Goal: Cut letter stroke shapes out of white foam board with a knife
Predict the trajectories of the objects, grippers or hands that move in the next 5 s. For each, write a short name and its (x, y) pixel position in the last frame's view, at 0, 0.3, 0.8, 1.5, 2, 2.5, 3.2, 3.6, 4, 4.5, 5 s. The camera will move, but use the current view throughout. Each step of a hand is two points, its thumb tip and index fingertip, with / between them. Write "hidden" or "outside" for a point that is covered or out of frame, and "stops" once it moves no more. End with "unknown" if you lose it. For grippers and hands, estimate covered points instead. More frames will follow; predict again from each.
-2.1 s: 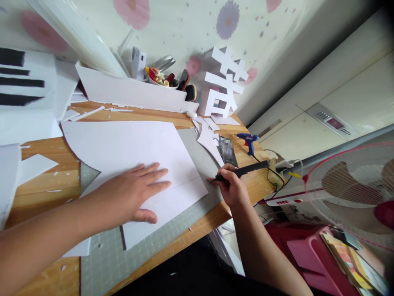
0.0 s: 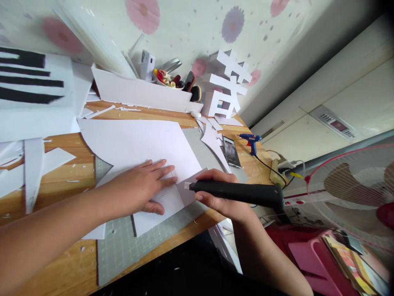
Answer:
black utility knife: (233, 192) (227, 214) (254, 189) (238, 186) (228, 171) (222, 169) (214, 154) (202, 161) (199, 161) (197, 165) (197, 172)
large white foam board with curved cutouts: (142, 158) (142, 158) (142, 158) (142, 158) (139, 158) (124, 163) stops
small rectangular white foam piece: (190, 191) (191, 182) (207, 187) (203, 155) stops
left hand: (162, 210)/(176, 181) (162, 209)/(175, 181) (159, 209)/(175, 181) (164, 203)/(173, 184) (161, 206)/(178, 189) (166, 211)/(167, 201) (168, 210)/(175, 186) stops
right hand: (192, 194)/(194, 183) (178, 203)/(184, 195) (228, 180)/(222, 176) (211, 171)/(213, 169) (206, 163)/(203, 163) (197, 162)/(199, 160) (192, 147)/(195, 146) (183, 154)/(186, 150) (180, 154)/(184, 149) (180, 158)/(181, 153) (181, 164)/(182, 159)

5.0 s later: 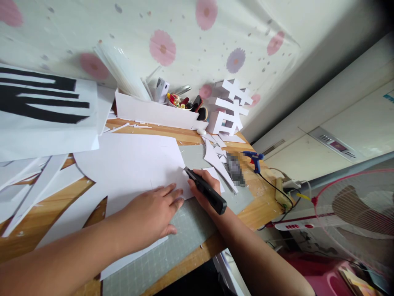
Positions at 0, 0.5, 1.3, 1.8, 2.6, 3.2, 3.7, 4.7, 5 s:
black utility knife: (206, 190) (209, 197) (209, 192) (209, 192) (214, 205) (213, 199) (212, 199) (216, 208) (218, 214)
right hand: (190, 181)/(190, 176) (192, 188)/(191, 181) (193, 184)/(193, 176) (193, 184)/(192, 177) (196, 195)/(196, 187) (195, 189)/(197, 180) (195, 189)/(196, 182) (197, 196)/(197, 190) (200, 201)/(199, 195)

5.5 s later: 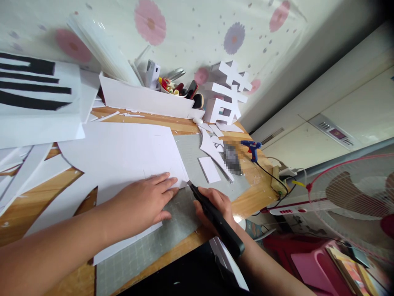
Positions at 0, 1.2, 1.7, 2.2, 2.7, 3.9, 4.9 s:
black utility knife: (215, 217) (203, 169) (201, 169) (202, 175) (206, 185) (211, 206) (231, 223)
left hand: (171, 213)/(175, 192) (172, 219)/(178, 192) (172, 218)/(177, 192) (172, 215)/(179, 192) (172, 215)/(178, 191) (168, 212)/(174, 192) (155, 191)/(162, 170)
right hand: (198, 201)/(196, 195) (185, 163)/(187, 157) (184, 163)/(186, 158) (186, 169)/(187, 166) (189, 176)/(190, 173) (194, 194)/(193, 188) (208, 202)/(210, 196)

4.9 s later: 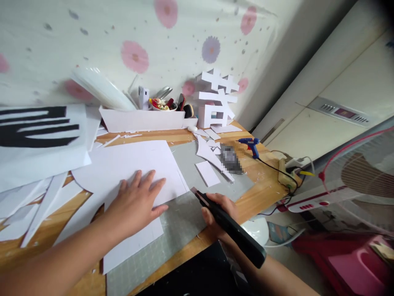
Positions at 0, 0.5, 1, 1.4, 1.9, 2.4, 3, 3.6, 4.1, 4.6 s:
black utility knife: (228, 224) (232, 217) (229, 209) (226, 202) (233, 191) (212, 179) (197, 180) (196, 183) (197, 180) (203, 176)
large white foam board with curved cutouts: (128, 181) (126, 182) (161, 216) (141, 188) (144, 187) (131, 192) (127, 190) stops
left hand: (158, 202)/(163, 181) (158, 193)/(168, 185) (175, 273)/(194, 260) (110, 216)/(148, 213) (116, 213)/(138, 198) (114, 198)/(131, 191) (159, 229)/(172, 189) stops

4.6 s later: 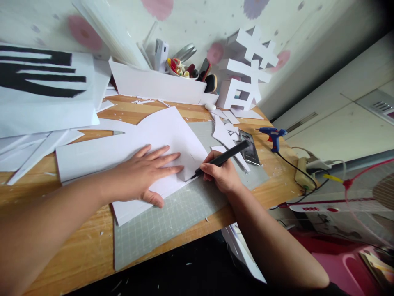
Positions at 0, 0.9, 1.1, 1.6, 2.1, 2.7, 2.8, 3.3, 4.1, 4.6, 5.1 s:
black utility knife: (221, 159) (235, 148) (237, 147) (242, 145) (243, 143) (223, 162) (213, 166) (205, 170) (212, 166) (225, 156) (235, 147)
right hand: (197, 166)/(205, 167) (214, 155)/(220, 157) (217, 153)/(223, 155) (222, 150)/(228, 152) (223, 150)/(228, 152) (199, 164)/(208, 168) (187, 169)/(198, 174) (177, 175)/(189, 179) (187, 172)/(197, 173) (201, 161)/(209, 163) (214, 154)/(220, 156)

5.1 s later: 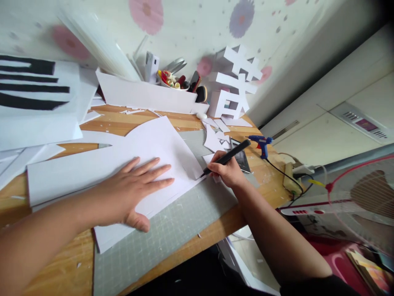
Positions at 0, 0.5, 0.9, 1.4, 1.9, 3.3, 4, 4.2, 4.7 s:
black utility knife: (226, 158) (229, 153) (230, 152) (231, 152) (227, 151) (239, 155) (214, 199) (211, 199) (212, 203)
left hand: (149, 234)/(172, 181) (146, 230)/(170, 181) (146, 231)/(169, 181) (145, 230)/(169, 180) (147, 228)/(169, 180) (155, 214)/(171, 180) (158, 192)/(174, 180) stops
right hand: (206, 165)/(213, 166) (210, 160)/(217, 160) (211, 159)/(218, 160) (210, 159)/(218, 160) (204, 160)/(214, 163) (210, 159)/(213, 158) (201, 182)/(198, 170) (199, 183)/(197, 170) (196, 190)/(197, 175)

